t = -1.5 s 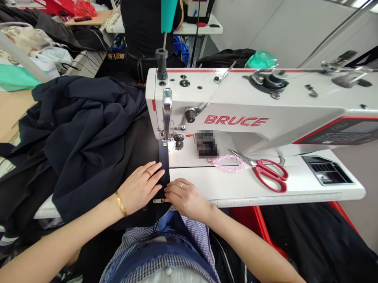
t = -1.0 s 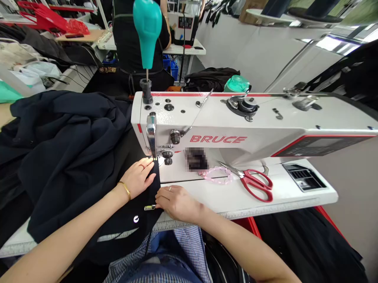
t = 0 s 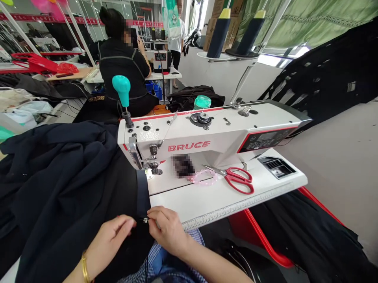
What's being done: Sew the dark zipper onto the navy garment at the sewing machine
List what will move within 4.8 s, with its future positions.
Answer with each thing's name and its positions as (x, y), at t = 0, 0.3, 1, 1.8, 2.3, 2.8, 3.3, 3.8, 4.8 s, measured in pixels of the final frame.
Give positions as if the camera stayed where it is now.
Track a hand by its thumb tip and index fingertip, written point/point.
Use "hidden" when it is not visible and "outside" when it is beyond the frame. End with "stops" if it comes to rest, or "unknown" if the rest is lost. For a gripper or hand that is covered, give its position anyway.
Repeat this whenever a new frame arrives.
navy garment with zipper: (68, 200) (68, 202) (75, 193) (72, 188) (73, 183) (79, 172) (78, 172) (80, 181) (80, 180)
left hand: (134, 222)/(136, 227) (143, 229)/(142, 237) (139, 220)/(138, 227) (132, 175)/(135, 172) (140, 182)/(144, 175) (140, 169)/(139, 176) (143, 167)/(142, 171) (142, 197)/(144, 183) (137, 192)/(142, 186)
right hand: (151, 220)/(146, 219) (142, 229)/(138, 226) (148, 227)/(143, 228) (143, 221)/(140, 212) (146, 197)/(146, 197) (154, 186)/(153, 188) (154, 184)/(153, 186) (150, 204)/(148, 201) (152, 205)/(150, 204)

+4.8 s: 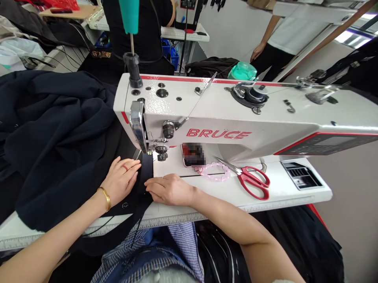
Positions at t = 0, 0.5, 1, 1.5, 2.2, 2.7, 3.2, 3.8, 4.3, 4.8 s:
navy garment with zipper: (65, 149) (65, 149) (63, 150) (61, 151) (48, 157) (48, 142) (57, 143) (55, 148) (54, 145) (40, 148)
left hand: (135, 173)/(142, 167) (136, 174)/(142, 166) (137, 174)/(142, 167) (137, 173)/(142, 166) (135, 173)/(141, 166) (145, 177)/(150, 167) (144, 175)/(150, 166) (143, 174)/(148, 163) (145, 159)/(144, 155) (145, 174)/(150, 171)

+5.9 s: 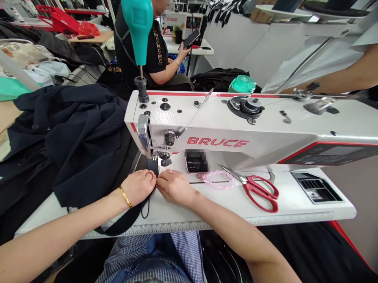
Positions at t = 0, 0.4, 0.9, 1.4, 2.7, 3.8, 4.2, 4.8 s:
navy garment with zipper: (77, 149) (76, 148) (73, 147) (74, 143) (77, 142) (76, 133) (78, 137) (80, 136)
left hand: (151, 178)/(152, 178) (143, 199)/(151, 192) (151, 181)/(154, 176) (150, 180)/(154, 176) (148, 177)/(152, 174) (139, 162)/(142, 160) (149, 170)/(153, 166) (150, 169)/(151, 167)
right hand: (156, 183)/(159, 185) (156, 181)/(155, 181) (155, 180)/(155, 180) (155, 177)/(154, 179) (156, 176)/(156, 177) (160, 171)/(158, 174) (160, 173)/(157, 174) (158, 173)/(156, 173)

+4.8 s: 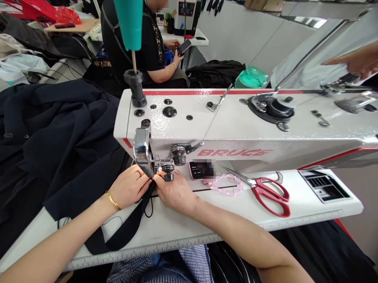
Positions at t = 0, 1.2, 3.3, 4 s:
navy garment with zipper: (59, 149) (57, 152) (57, 152) (20, 198)
left hand: (149, 180)/(151, 176) (150, 178)/(152, 174) (109, 163)/(114, 157) (92, 271)/(103, 260)
right hand: (159, 184)/(157, 183) (159, 184)/(156, 182) (159, 173)/(164, 181) (123, 241)/(118, 234)

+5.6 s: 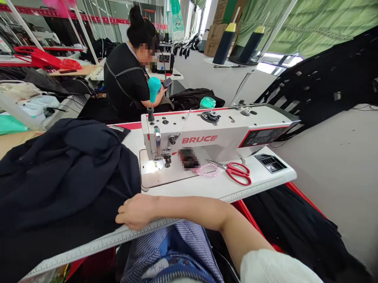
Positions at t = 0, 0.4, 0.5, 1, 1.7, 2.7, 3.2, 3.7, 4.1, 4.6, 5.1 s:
navy garment with zipper: (68, 181) (81, 178) (74, 180) (73, 186) (86, 173) hidden (104, 168) (102, 167) (97, 168) (94, 171) (93, 172)
right hand: (124, 220)/(122, 218) (128, 198)/(122, 196) (134, 197)/(125, 195) (131, 208)/(125, 208) (131, 201)/(132, 199) (222, 176)/(223, 168) (220, 173)/(218, 167) (221, 172)/(221, 169) (221, 174)/(221, 172) (222, 178)/(225, 174) (226, 182)/(225, 174)

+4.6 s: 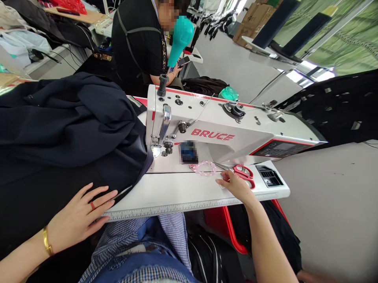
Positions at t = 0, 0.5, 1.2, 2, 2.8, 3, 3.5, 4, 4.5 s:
navy garment with zipper: (77, 141) (76, 141) (81, 140) (73, 141) (71, 142) (69, 142) (70, 141) (72, 140) (46, 152)
white tailor's chalk: hidden hidden (202, 180) (120, 186) (123, 186) (123, 186) (121, 186) (120, 189) (123, 189)
right hand: (218, 180)/(221, 176) (221, 184)/(221, 177) (197, 178)/(198, 181) (121, 187)/(121, 187) (124, 190)/(124, 181) (125, 190)/(125, 183) (122, 189)/(120, 184) (122, 189)/(120, 189) (125, 194)/(122, 180)

